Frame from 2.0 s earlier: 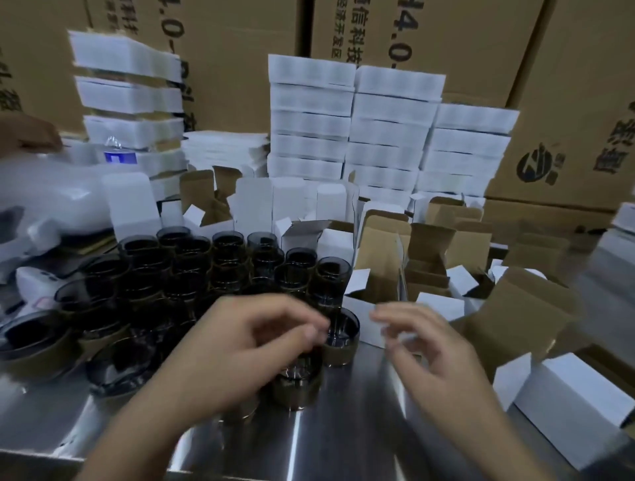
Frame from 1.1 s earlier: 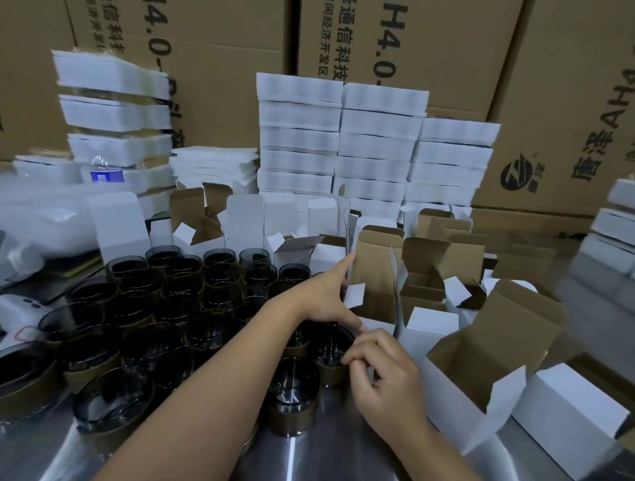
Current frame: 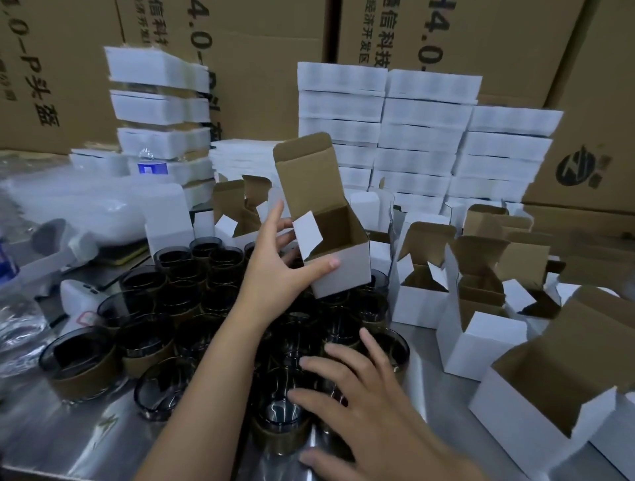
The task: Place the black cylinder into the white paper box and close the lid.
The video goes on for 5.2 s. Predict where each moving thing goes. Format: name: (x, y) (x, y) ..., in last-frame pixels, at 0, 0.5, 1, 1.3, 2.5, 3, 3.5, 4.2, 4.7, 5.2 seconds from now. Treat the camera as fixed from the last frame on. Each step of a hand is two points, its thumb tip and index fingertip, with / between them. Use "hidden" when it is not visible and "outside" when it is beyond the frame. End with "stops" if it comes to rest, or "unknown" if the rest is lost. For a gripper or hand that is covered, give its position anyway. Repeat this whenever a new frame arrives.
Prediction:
white paper box: (334, 255) (320, 266) (328, 265) (335, 276) (344, 293) (351, 299) (349, 303) stops
black glass cylinder with brown band: (281, 412) (282, 404) (342, 265) (370, 239) (347, 281) (353, 285) (351, 288) hidden hidden hidden
left hand: (337, 262)/(284, 198) (327, 280)/(312, 211) (345, 297)/(326, 242) (344, 301)/(314, 243) (343, 298)/(344, 246) (346, 303)/(353, 266) (350, 306)/(328, 254) (332, 296)/(313, 271) (338, 310)/(344, 267) (342, 292)/(344, 263)
right hand: (297, 443)/(294, 391) (293, 419)/(292, 412) (362, 296)/(364, 279) (364, 258)/(368, 251) (406, 262)/(402, 245) (373, 273)/(371, 248) (372, 272)/(379, 246) (380, 275)/(363, 275) (346, 313)/(344, 272) (359, 286)/(349, 266)

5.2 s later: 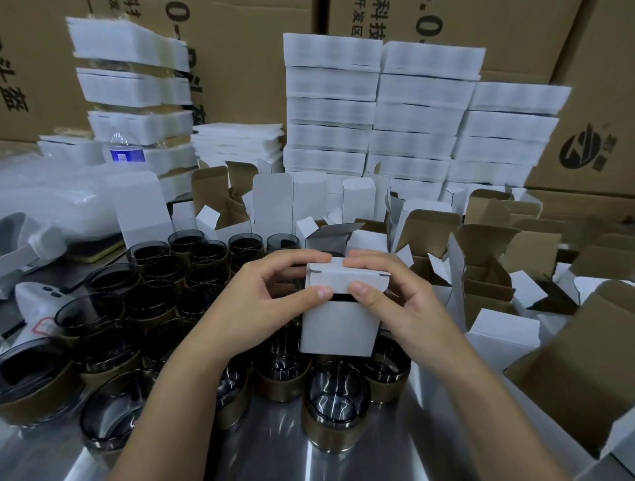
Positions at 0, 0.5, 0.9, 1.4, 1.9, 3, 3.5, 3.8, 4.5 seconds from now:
white paper box: (340, 312) (341, 314) (339, 313) (338, 315) (338, 314) outside outside outside outside
white paper box: (501, 335) (501, 335) (501, 335) (501, 335) (501, 335) (501, 335) (501, 335) (501, 335) (463, 328)
left hand: (332, 294)/(335, 260) (340, 320)/(345, 262) (333, 318)/(348, 281) (333, 316)/(347, 292) (333, 317)/(347, 294) (324, 294)/(320, 223) (319, 289)/(322, 241) (309, 286)/(325, 262) (314, 282)/(331, 260)
right hand: (353, 287)/(341, 264) (352, 299)/(337, 278) (355, 285)/(331, 280) (334, 311)/(327, 283) (335, 315)/(327, 279) outside outside outside (463, 258)/(476, 278)

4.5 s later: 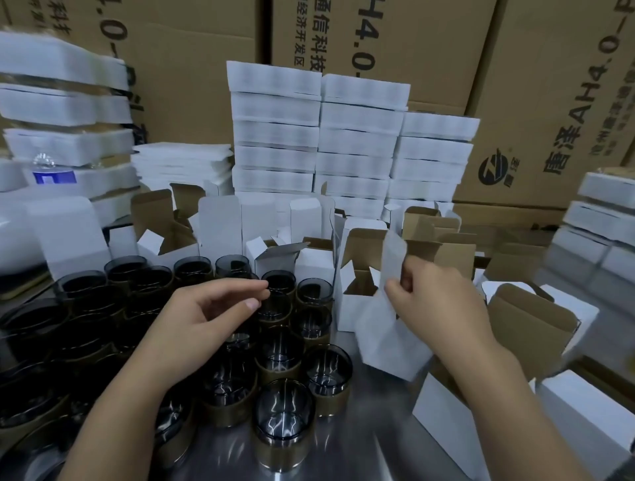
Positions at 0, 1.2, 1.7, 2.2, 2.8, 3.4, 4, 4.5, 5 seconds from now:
white paper box: (395, 335) (259, 288) (202, 253) (226, 264) (260, 289) (290, 308) (290, 321) (290, 325) (295, 311)
black glass cylinder with brown band: (284, 424) (284, 424) (281, 424) (286, 423) (307, 324) (334, 268) (305, 301) (295, 307) (295, 289)
left hand: (257, 305)/(272, 282) (258, 332)/(256, 248) (227, 282)/(170, 241) (235, 294)/(190, 234) (264, 310)/(213, 220) (282, 347)/(268, 255) (289, 355)/(278, 254) (287, 349)/(262, 242) (275, 332)/(259, 252)
right hand: (392, 272)/(403, 289) (304, 233)/(299, 246) (256, 399)/(279, 392) (257, 444)/(281, 446) (313, 320)/(311, 333) (330, 295)/(331, 274) (314, 310)/(303, 313) (308, 310)/(289, 282) (344, 278)/(325, 269)

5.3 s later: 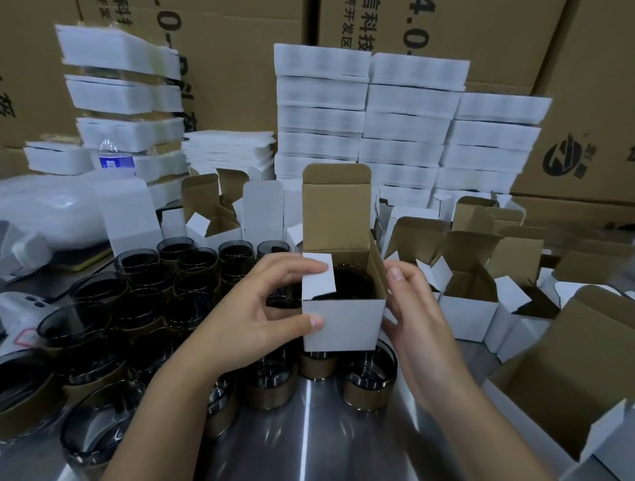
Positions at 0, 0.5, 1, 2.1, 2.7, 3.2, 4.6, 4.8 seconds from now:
white paper box: (342, 305) (346, 321) stops
black glass cylinder with brown band: (349, 284) (346, 299) (346, 303) hidden hidden hidden hidden hidden
left hand: (321, 322)/(329, 273) (320, 333)/(334, 285) (322, 331)/(333, 279) (325, 330)/(334, 285) (324, 311)/(337, 277) (327, 322)/(336, 279) (330, 331)/(336, 307) (330, 336)/(339, 307)
right hand: (391, 277)/(368, 271) (366, 287)/(371, 247) (369, 286)/(366, 281) (348, 342)/(363, 286) (360, 309)/(346, 276) (359, 310)/(344, 282) (358, 303)/(339, 295) (369, 292)/(340, 292)

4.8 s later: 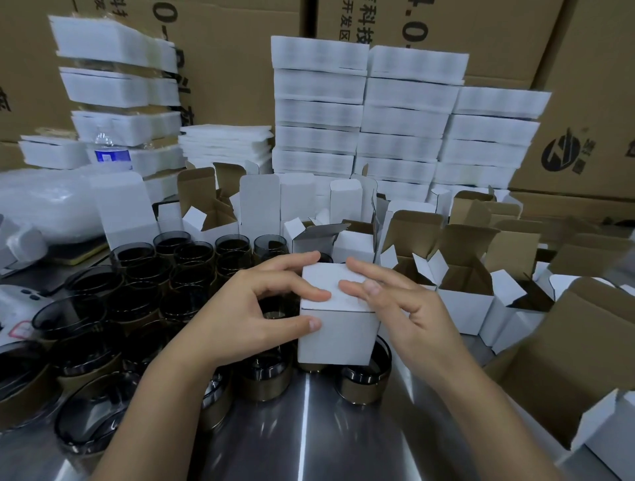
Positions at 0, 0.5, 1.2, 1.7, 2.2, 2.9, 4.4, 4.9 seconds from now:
white paper box: (338, 315) (339, 314) (352, 311) outside outside outside hidden hidden
white paper box: (548, 402) (548, 402) (548, 402) (548, 402) (548, 402) (534, 399) (303, 260) (320, 269)
black glass cylinder with brown band: (363, 373) (363, 373) (363, 373) (363, 373) (363, 373) (363, 373) (367, 367) (409, 261)
left hand: (324, 327)/(333, 299) (319, 324)/(330, 301) (303, 299)/(319, 263) (297, 299)/(317, 275) (305, 301)/(322, 281) (301, 294)/(319, 279) (315, 302)/(275, 210) (321, 322)/(310, 220)
right hand: (363, 283)/(335, 284) (340, 331)/(338, 269) (349, 316)/(341, 272) outside outside (559, 274)/(572, 284) (345, 399)/(333, 308) (410, 284)/(418, 212)

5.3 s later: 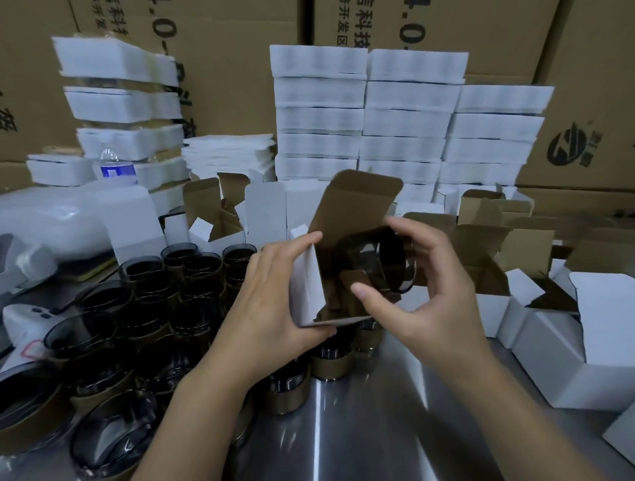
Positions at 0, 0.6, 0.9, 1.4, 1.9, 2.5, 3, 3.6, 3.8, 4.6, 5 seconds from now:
white paper box: (335, 283) (334, 288) (339, 291) (357, 303) (357, 313) (355, 317) stops
black glass cylinder with brown band: (375, 266) (352, 285) (345, 281) (356, 278) (358, 291) (360, 303) hidden hidden hidden hidden hidden
left hand: (337, 338)/(332, 240) (362, 341)/(329, 226) (357, 333)/(312, 213) (356, 325)/(339, 244) (357, 335)/(351, 279) (359, 339)/(342, 272) (358, 338)/(345, 268) (356, 339)/(339, 272) (358, 341)/(340, 276) (343, 303)/(346, 266) (347, 326)/(343, 273)
right hand: (354, 287)/(388, 217) (348, 300)/(346, 315) (375, 279)/(358, 237) (392, 261)/(367, 233) (376, 275)/(376, 232) (378, 281)/(374, 281) (385, 279)/(364, 289) (356, 330)/(356, 282) (356, 327)/(355, 281) (365, 305)/(355, 275) (362, 310)/(346, 286)

